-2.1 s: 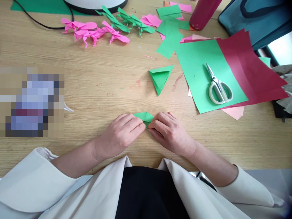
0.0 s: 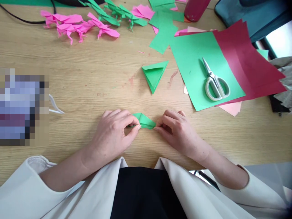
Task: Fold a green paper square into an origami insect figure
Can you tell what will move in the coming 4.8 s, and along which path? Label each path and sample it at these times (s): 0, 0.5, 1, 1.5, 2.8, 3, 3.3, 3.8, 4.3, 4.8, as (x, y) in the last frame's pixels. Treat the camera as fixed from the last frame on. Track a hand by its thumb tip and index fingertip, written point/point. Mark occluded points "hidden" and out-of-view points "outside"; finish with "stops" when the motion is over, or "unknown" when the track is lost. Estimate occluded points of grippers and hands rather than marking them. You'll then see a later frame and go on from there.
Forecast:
right hand: (157, 126)/(161, 130) (157, 130)/(159, 130) (154, 127)/(157, 131) (149, 128)/(153, 129) (150, 124)/(157, 128) (151, 125)/(157, 128) (154, 125)/(161, 131) (163, 131)/(159, 131) (164, 139)/(152, 132) (163, 139)/(154, 132)

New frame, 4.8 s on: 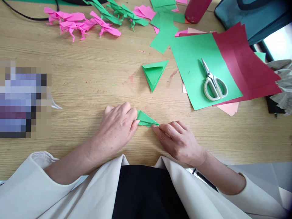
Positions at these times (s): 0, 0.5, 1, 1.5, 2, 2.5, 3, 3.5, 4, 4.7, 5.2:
green origami paper folded into a slim diamond: (142, 118) (141, 116) (139, 116) (138, 116) (134, 116) (134, 116) (134, 116) (133, 116) (135, 116) stops
left hand: (136, 120)/(132, 123) (136, 119)/(133, 123) (134, 119)/(132, 122) (128, 120)/(131, 122) (121, 135)/(133, 125) (120, 137)/(132, 125) (117, 136)/(128, 125) (117, 133)/(123, 120) (130, 139)/(138, 124) (136, 139)/(138, 125) (137, 138)/(140, 125)
right hand: (161, 137)/(153, 129) (152, 134)/(138, 126) (152, 134)/(139, 125) (149, 132)/(137, 122) (148, 131)/(138, 123) (148, 131)/(137, 121) (147, 131)/(136, 122) (147, 131)/(136, 123) (147, 132)/(139, 126) (152, 134)/(140, 127) (154, 134)/(148, 132)

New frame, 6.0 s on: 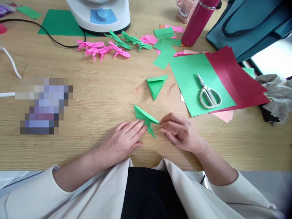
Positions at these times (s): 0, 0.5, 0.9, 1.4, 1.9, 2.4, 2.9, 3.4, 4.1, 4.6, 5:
green origami paper folded into a slim diamond: (146, 119) (147, 122) (145, 122) (145, 120) (146, 121) (139, 121) (141, 120) (139, 121) stops
left hand: (140, 140)/(147, 128) (146, 131)/(146, 124) (140, 126)/(144, 127) (139, 126)/(144, 123) (140, 124)/(143, 123) (126, 129)/(137, 124) (132, 131)/(142, 126) (134, 126)/(137, 128) (128, 123)/(128, 126) stops
right hand: (162, 131)/(162, 133) (155, 138)/(148, 134) (152, 128)/(148, 125) (151, 126)/(146, 121) (146, 125)/(144, 119) (146, 127)/(142, 125) (146, 126)/(143, 127) (144, 126)/(143, 127) (143, 123)/(144, 126) stops

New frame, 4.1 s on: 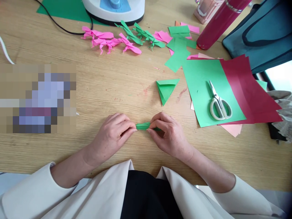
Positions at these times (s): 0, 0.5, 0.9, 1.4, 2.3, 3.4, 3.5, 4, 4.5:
green origami paper folded into a slim diamond: (145, 127) (144, 126) (144, 126) (145, 126) (147, 125) (148, 125) (148, 124) (148, 125) (151, 126)
left hand: (135, 128)/(134, 131) (133, 126)/(133, 130) (132, 126)/(132, 130) (131, 126)/(129, 130) (137, 141)/(151, 131) (143, 150)/(146, 129) stops
right hand: (150, 130)/(151, 132) (151, 128)/(152, 131) (151, 127)/(152, 130) (152, 127)/(152, 130) (152, 125)/(151, 128) (157, 137)/(150, 131) (157, 136)/(149, 131) (158, 139)/(150, 130) (161, 139)/(158, 136)

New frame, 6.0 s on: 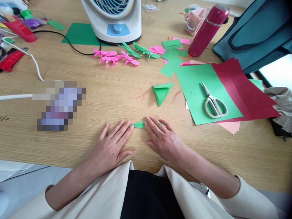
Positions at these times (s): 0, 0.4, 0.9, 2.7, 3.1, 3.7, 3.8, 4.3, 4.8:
green origami paper folded into a slim diamond: (142, 125) (142, 125) (142, 125) (147, 126) (151, 128) (154, 125) (154, 124) (159, 113) (157, 116)
right hand: (147, 141)/(144, 124) (147, 141)/(144, 125) (147, 141)/(144, 124) (151, 129)/(149, 121) (149, 131)/(150, 125) (153, 128)/(153, 127) (155, 125)/(156, 127) (163, 116)/(163, 119) (156, 120)/(160, 125)

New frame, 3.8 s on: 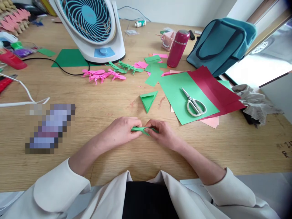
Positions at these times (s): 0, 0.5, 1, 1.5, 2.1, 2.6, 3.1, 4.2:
green origami paper folded into a slim diamond: (143, 130) (146, 119) (145, 122) (144, 122) (144, 124) (142, 123) (142, 131) (151, 130)
left hand: (140, 131)/(137, 132) (150, 123)/(144, 123) (148, 122)/(140, 127) (148, 123)/(141, 126) (148, 124)/(142, 125) (147, 124)/(142, 124) (144, 133)/(146, 134) (144, 135)/(151, 135)
right hand: (145, 131)/(145, 133) (148, 121)/(150, 124) (144, 126)/(149, 130) (145, 124)/(150, 130) (145, 125)/(148, 130) (146, 125)/(149, 126) (153, 130)/(150, 133) (148, 130)/(148, 127)

